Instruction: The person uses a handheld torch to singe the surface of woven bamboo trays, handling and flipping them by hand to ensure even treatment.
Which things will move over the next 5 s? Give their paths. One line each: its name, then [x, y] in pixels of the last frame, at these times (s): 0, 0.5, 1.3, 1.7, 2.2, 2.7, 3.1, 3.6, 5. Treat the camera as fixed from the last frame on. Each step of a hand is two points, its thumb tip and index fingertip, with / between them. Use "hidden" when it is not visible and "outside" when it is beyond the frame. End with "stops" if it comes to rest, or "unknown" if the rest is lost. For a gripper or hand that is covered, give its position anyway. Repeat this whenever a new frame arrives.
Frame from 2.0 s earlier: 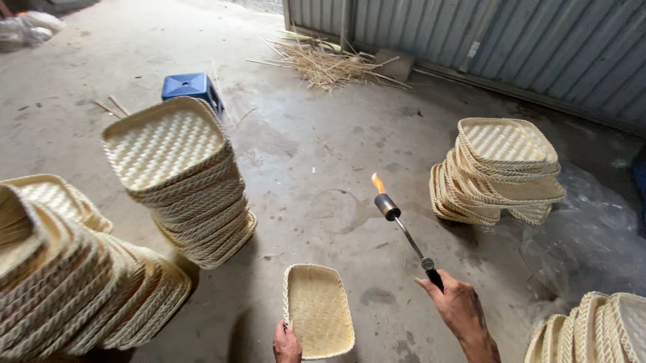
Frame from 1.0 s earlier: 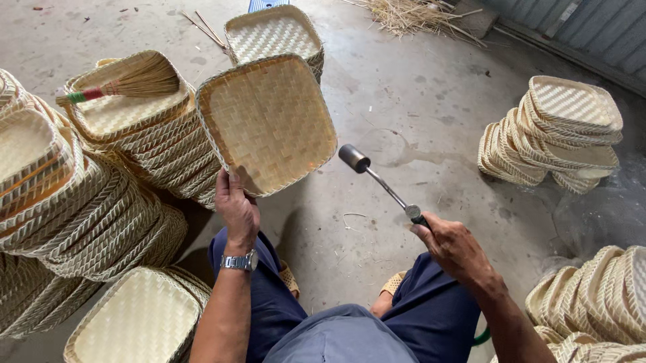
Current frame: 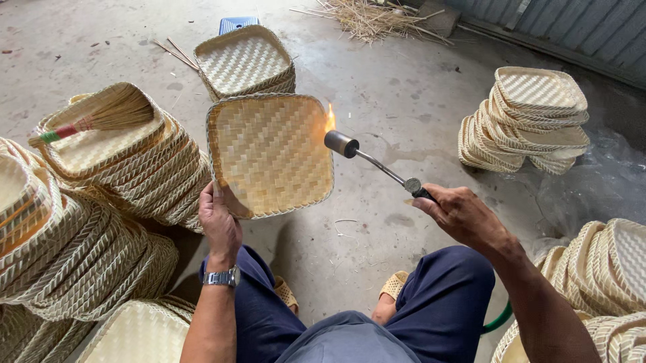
square woven bamboo tray: [271, 154] [279, 160] [284, 167] [285, 170] [298, 186] [308, 184] [315, 214] [348, 184] [246, 139]
handheld gas torch: [385, 169] [383, 167] [393, 168] [392, 169] [365, 161] [358, 178] [337, 135] [371, 113] [370, 195]
left hand: [217, 189]/[221, 179] [224, 186]/[229, 177] [229, 185]/[234, 175] [230, 181]/[234, 167] [250, 183]/[254, 172] [256, 184]/[261, 176] [295, 186]/[294, 176] [289, 205]/[257, 185] [232, 193]/[232, 190]
right hand: [416, 201]/[422, 201] [414, 198]/[421, 198] [415, 196]/[414, 202] [424, 195]/[425, 211] [399, 188]/[406, 205] [397, 206]/[398, 212] [366, 188]/[378, 169] [388, 164]/[401, 157] [399, 223]/[404, 223]

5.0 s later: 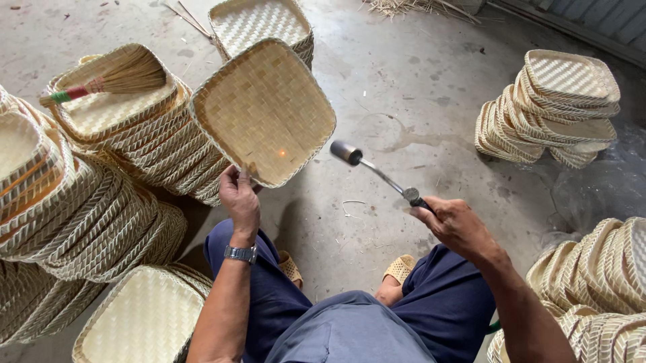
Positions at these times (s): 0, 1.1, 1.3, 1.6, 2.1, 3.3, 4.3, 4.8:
square woven bamboo tray: [262, 113] [290, 139] [295, 147] [316, 159] [309, 162] [288, 124] [351, 189] [378, 196]
handheld gas torch: [386, 179] [397, 158] [400, 150] [380, 139] [406, 152] [395, 173] [429, 103] [398, 116]
left hand: [245, 167]/[245, 165] [249, 169]/[248, 163] [251, 174]/[251, 167] [270, 178]/[273, 171] [262, 177]/[263, 170] [249, 161]/[249, 154] [281, 183]/[289, 177] [346, 174]/[348, 172]
right hand: [414, 210]/[418, 212] [424, 191]/[432, 198] [426, 183]/[430, 188] [409, 173]/[412, 176] [435, 179]/[444, 201] [423, 211]/[425, 213] [430, 158]/[443, 164] [400, 175]/[418, 175]

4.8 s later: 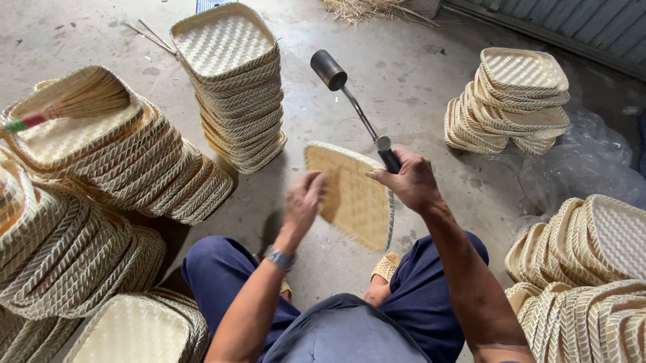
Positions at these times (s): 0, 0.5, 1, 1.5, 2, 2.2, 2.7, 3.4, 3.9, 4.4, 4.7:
square woven bamboo tray: [351, 196] [324, 177] [280, 178] [274, 176] [278, 172] [272, 166] [285, 158] [260, 163] [270, 151] [234, 131] [236, 132]
handheld gas torch: [361, 116] [381, 147] [353, 184] [361, 171] [339, 178] [372, 163] [329, 181] [334, 161] [331, 167] [366, 166] [365, 175]
left hand: [318, 177]/[321, 175] [318, 176]/[321, 173] [264, 186]/[261, 181] [236, 188]/[239, 180] [225, 187]/[226, 177] [217, 186]/[220, 177] [236, 185]/[237, 174] [203, 185]/[204, 176] [218, 181]/[222, 171] [193, 180]/[197, 169] [198, 179]/[200, 169]
right hand: [370, 173]/[387, 171] [397, 192]/[400, 191] [391, 213]/[393, 221] [388, 206]/[389, 213] [383, 208]/[382, 216] [395, 203]/[392, 208] [368, 211]/[370, 216] [375, 192]/[379, 200] [368, 199]/[367, 201] [397, 204]/[400, 211] [392, 212]/[392, 219]

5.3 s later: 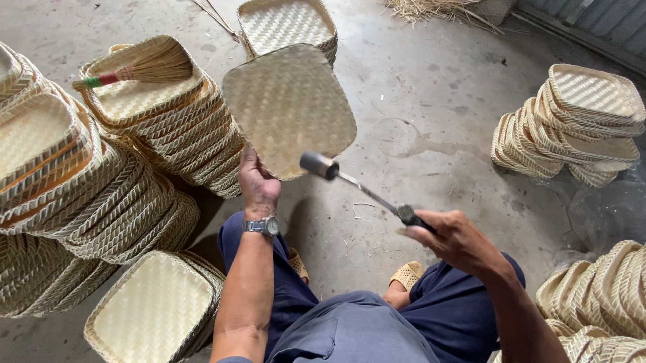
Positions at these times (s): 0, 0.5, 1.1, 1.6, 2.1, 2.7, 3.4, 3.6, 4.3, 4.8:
square woven bamboo tray: [289, 111] [274, 110] [300, 120] [288, 118] [297, 132] [359, 196] [370, 146] [356, 131] [293, 107] [291, 108]
handheld gas torch: [372, 195] [414, 189] [378, 175] [406, 206] [430, 181] [389, 121] [472, 85] [466, 87] [386, 180] [386, 182]
left hand: [248, 144]/[253, 138] [223, 146]/[230, 134] [244, 145]/[252, 138] [230, 141]/[235, 133] [228, 138]/[233, 135] [340, 169]/[340, 173] [309, 189]/[324, 190] [297, 179]/[309, 165] [247, 145]/[258, 135] [238, 147]/[253, 134]
right hand: [409, 231]/[409, 228] [449, 227]/[447, 236] [410, 214]/[412, 218] [438, 240]/[434, 246] [460, 216]/[458, 230] [408, 182]/[424, 171] [460, 148]/[462, 148] [459, 145]/[461, 150] [414, 217]/[419, 225] [416, 219]/[419, 225]

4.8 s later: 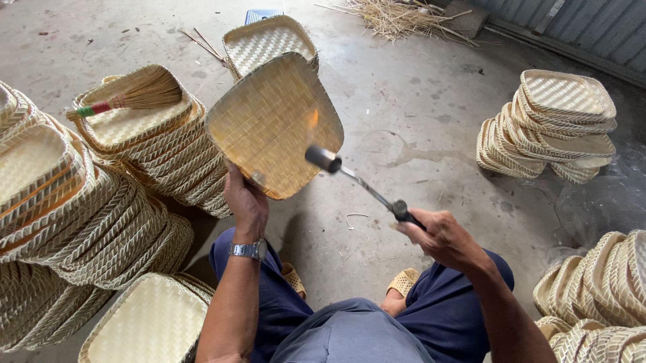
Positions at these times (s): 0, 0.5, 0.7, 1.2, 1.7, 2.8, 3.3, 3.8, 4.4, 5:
square woven bamboo tray: [275, 125] [269, 138] [275, 152] [306, 160] [287, 144] [289, 169] [317, 158] [254, 145] [21, 305] [195, 143]
handheld gas torch: [369, 190] [398, 182] [398, 168] [346, 177] [384, 211] [421, 170] [396, 174] [414, 195] [418, 148] [339, 213]
left hand: [226, 165]/[240, 152] [210, 160]/[224, 151] [215, 162]/[233, 156] [261, 167]/[273, 166] [239, 161]/[251, 153] [227, 169]/[241, 167] [277, 173]/[287, 169] [211, 182]/[220, 172] outside [183, 203]/[180, 190]
right hand: [400, 223]/[404, 229] [424, 217]/[434, 234] [424, 206]/[435, 224] [382, 207]/[383, 209] [419, 237]/[419, 240] [452, 202]/[453, 212] [425, 210]/[430, 225] [442, 225]/[440, 232] [434, 187]/[439, 197] [386, 248]/[385, 232]

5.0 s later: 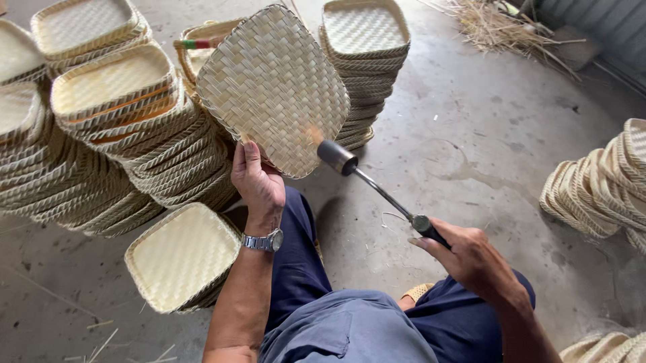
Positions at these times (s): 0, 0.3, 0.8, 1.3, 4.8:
square woven bamboo tray: [273, 91] [284, 89] [287, 90] [326, 102] [172, 258]
handheld gas torch: [386, 196] [394, 192] [426, 186] [462, 174] [548, 122]
left hand: [247, 143]/[247, 131] [255, 142]/[256, 132] [247, 141]/[250, 130] [271, 130]/[279, 124] [201, 270]/[162, 266]
right hand: [424, 243]/[426, 228] [427, 243]/[425, 230] [451, 242]/[450, 238] [487, 228]/[488, 243] [559, 222]/[558, 233]

